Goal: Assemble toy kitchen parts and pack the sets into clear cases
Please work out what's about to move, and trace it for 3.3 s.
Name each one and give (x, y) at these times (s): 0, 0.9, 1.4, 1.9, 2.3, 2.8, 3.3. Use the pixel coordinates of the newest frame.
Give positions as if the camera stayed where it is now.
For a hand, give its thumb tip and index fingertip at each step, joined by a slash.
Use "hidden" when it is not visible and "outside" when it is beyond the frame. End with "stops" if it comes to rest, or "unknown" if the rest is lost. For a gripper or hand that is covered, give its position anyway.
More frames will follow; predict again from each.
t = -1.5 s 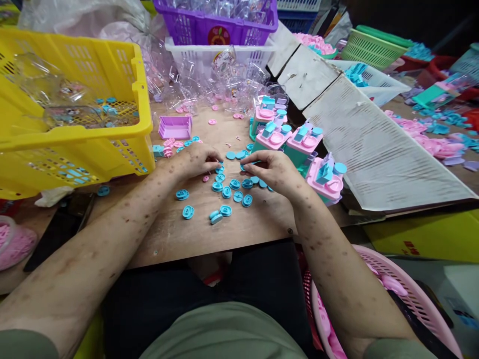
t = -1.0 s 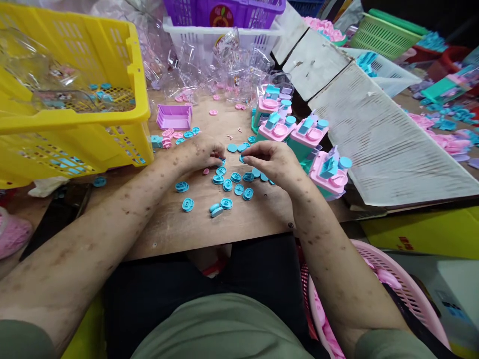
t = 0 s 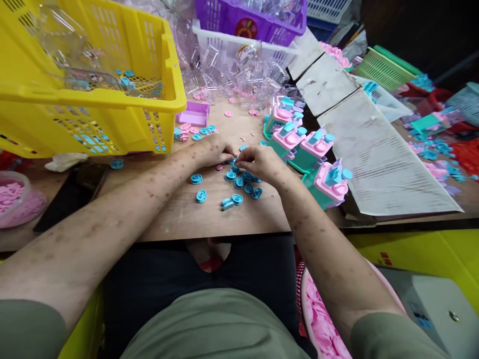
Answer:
left hand: (230, 158)/(236, 162) (234, 154)/(239, 153) (244, 153)/(249, 151) (181, 176)/(190, 168) (161, 179)/(160, 166) (229, 211)/(219, 174) (252, 187)/(241, 169)
right hand: (239, 165)/(236, 166) (288, 166)/(280, 164) (270, 178)/(265, 169) (268, 184)/(259, 169) (276, 191)/(272, 173) (279, 194)/(279, 169) (296, 198)/(291, 179)

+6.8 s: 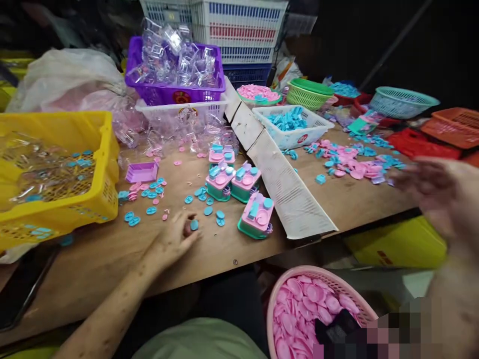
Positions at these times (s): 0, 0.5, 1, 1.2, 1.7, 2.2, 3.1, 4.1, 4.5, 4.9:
pink and teal toy kitchen: (256, 215) (256, 215) (256, 215) (256, 215) (256, 215) (256, 215) (198, 240) (145, 253) (146, 255) (148, 246)
clear plastic cover: hidden hidden hidden hidden hidden hidden hidden (144, 132) (144, 241) (93, 272)
small blue plastic disc: (194, 225) (193, 225) (196, 226) (195, 228) (181, 233) (197, 215) hidden hidden hidden hidden
left hand: (196, 229)/(196, 217) (197, 228)/(197, 220) (200, 232)/(194, 226) (197, 235)/(195, 225) (179, 236)/(182, 229) (191, 216)/(199, 211) (189, 281)/(174, 217) (139, 298)/(126, 234) (143, 292)/(126, 235) (148, 280)/(124, 233)
right hand: (429, 160)/(399, 168) (410, 301)/(383, 289) (259, 337)/(250, 329) (233, 352)/(222, 344) (212, 271)/(206, 264) (203, 237)/(206, 217) (211, 260)/(217, 234) (130, 146)/(151, 125) (145, 263)/(143, 218) (80, 278)/(92, 242)

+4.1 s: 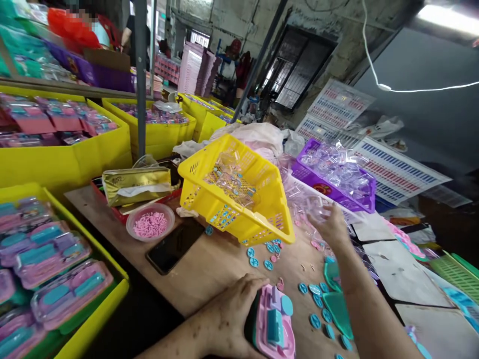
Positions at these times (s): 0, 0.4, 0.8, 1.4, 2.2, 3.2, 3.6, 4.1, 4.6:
pink and teal toy kitchen: (271, 321) (270, 324) (269, 310) (270, 312) (271, 316) (271, 313) (276, 317) stops
clear plastic cover: (317, 209) (305, 325) (282, 322) (270, 316) (270, 313) (272, 314) (274, 318) (273, 316) (271, 314)
left hand: outside/(272, 286) outside/(275, 289) outside/(267, 281) outside/(269, 283) outside/(270, 289) outside/(270, 293) outside/(271, 298) outside/(269, 296) (270, 358)/(269, 294)
right hand: (303, 212)/(319, 206) outside/(303, 292) (287, 330)/(282, 286) (273, 300)/(265, 284) (272, 304)/(262, 291) (266, 307)/(268, 286) (273, 314)/(266, 296) (272, 316)/(266, 291) (268, 313)/(261, 291)

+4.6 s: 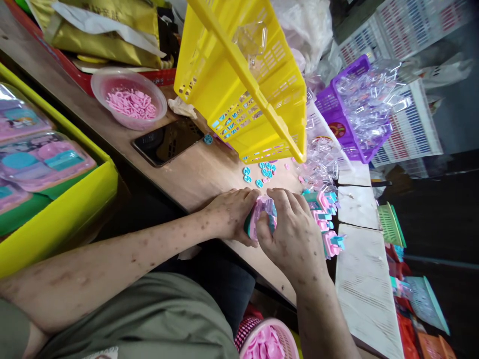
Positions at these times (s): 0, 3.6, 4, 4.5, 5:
pink and teal toy kitchen: (259, 217) (220, 158) stops
pink and teal toy kitchen: (323, 221) (247, 215) (248, 215) stops
clear plastic cover: (266, 212) (227, 146) stops
clear plastic cover: hidden hidden (300, 224) (331, 247) (280, 220)
left hand: (249, 238)/(260, 202) (243, 242)/(264, 188) stops

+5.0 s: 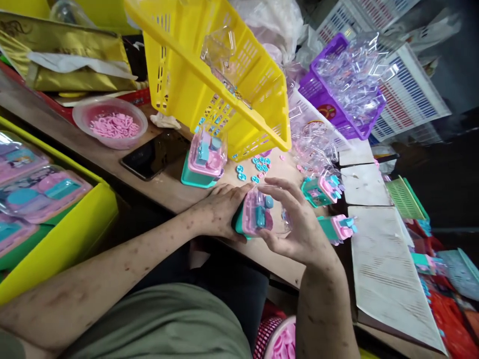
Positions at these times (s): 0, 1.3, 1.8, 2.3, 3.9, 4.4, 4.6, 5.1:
pink and teal toy kitchen: (253, 212) (256, 215) (255, 214) (241, 187) hidden hidden hidden (240, 186)
pink and teal toy kitchen: (336, 229) (336, 229) (336, 229) (339, 227) hidden hidden hidden (282, 240)
clear plastic cover: (271, 211) (268, 212) (268, 212) (251, 178) hidden hidden hidden (250, 179)
left hand: (244, 241)/(258, 185) (244, 240)/(257, 189) (243, 243)/(256, 187) (242, 208)/(267, 188) unknown
right hand: (254, 231)/(260, 188) (254, 228)/(260, 189) (261, 230)/(265, 191) (328, 209)/(344, 203) unknown

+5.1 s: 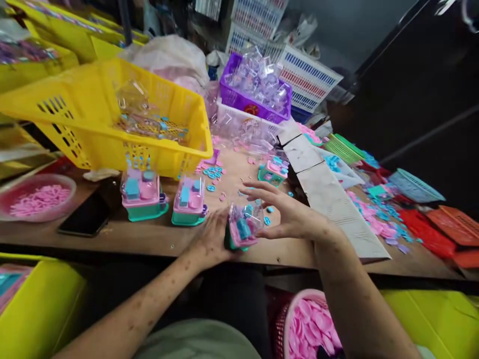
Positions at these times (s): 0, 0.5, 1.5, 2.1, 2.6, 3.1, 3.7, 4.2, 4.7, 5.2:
pink and teal toy kitchen: (241, 229) (237, 227) (242, 227) (243, 227) (244, 228) (225, 212) (215, 205) stops
pink and teal toy kitchen: (274, 171) (274, 171) (274, 171) (274, 171) (274, 171) (274, 171) (283, 177) (264, 251) (261, 250) (261, 247)
clear plastic cover: (248, 217) (239, 221) (237, 220) (237, 221) (241, 223) (227, 205) (219, 197) stops
clear plastic cover: hidden hidden hidden hidden hidden hidden hidden hidden (273, 152) (269, 226)
left hand: (238, 253)/(233, 208) (238, 250)/(229, 206) (240, 253)/(231, 206) (240, 252)/(232, 210) (243, 256)/(233, 208) (221, 233)/(236, 215) (238, 268)/(253, 251) (259, 279)/(248, 220) (259, 281)/(245, 220) (257, 276)/(246, 217)
right hand: (253, 234)/(239, 192) (228, 238)/(226, 214) (234, 219)/(223, 199) (237, 222)/(226, 204) (242, 218)/(234, 199) (239, 195)/(230, 186) (276, 181)/(290, 158) (269, 190)/(267, 188) (274, 148)/(288, 145) (272, 209)/(258, 204)

